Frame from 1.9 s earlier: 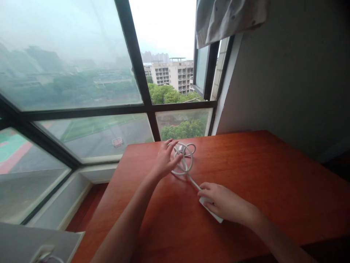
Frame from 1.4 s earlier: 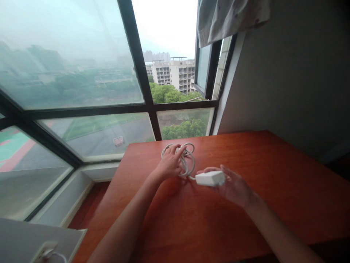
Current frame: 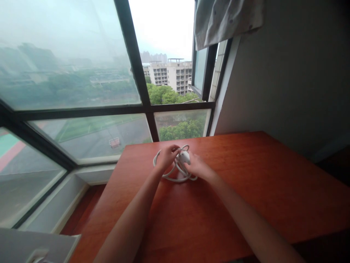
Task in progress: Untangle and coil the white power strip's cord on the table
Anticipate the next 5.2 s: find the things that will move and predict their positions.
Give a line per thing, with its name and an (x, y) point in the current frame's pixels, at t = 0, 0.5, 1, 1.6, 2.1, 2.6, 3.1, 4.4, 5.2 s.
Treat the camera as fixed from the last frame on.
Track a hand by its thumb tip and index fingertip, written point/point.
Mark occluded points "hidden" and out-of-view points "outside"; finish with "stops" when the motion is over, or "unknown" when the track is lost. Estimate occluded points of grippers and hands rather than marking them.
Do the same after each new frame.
white power strip with cord: (183, 160) (184, 161) (183, 162) (185, 159) (185, 161) (185, 161) (164, 152) (162, 150) (162, 150)
left hand: (180, 150)/(180, 150) (180, 156)/(182, 154) (174, 159)/(178, 155) (176, 161)/(180, 156) (166, 157)/(169, 153) (194, 178)/(191, 158) (171, 162)/(168, 148) (190, 174)/(193, 172) (190, 173)/(193, 172)
right hand: (185, 164)/(185, 156) (185, 159)/(193, 148) (184, 160)/(189, 152) (187, 163)/(190, 161) (201, 159)/(200, 159) (200, 165)/(197, 165) (199, 166)/(196, 165) (193, 170)/(190, 167) (194, 168)/(190, 165)

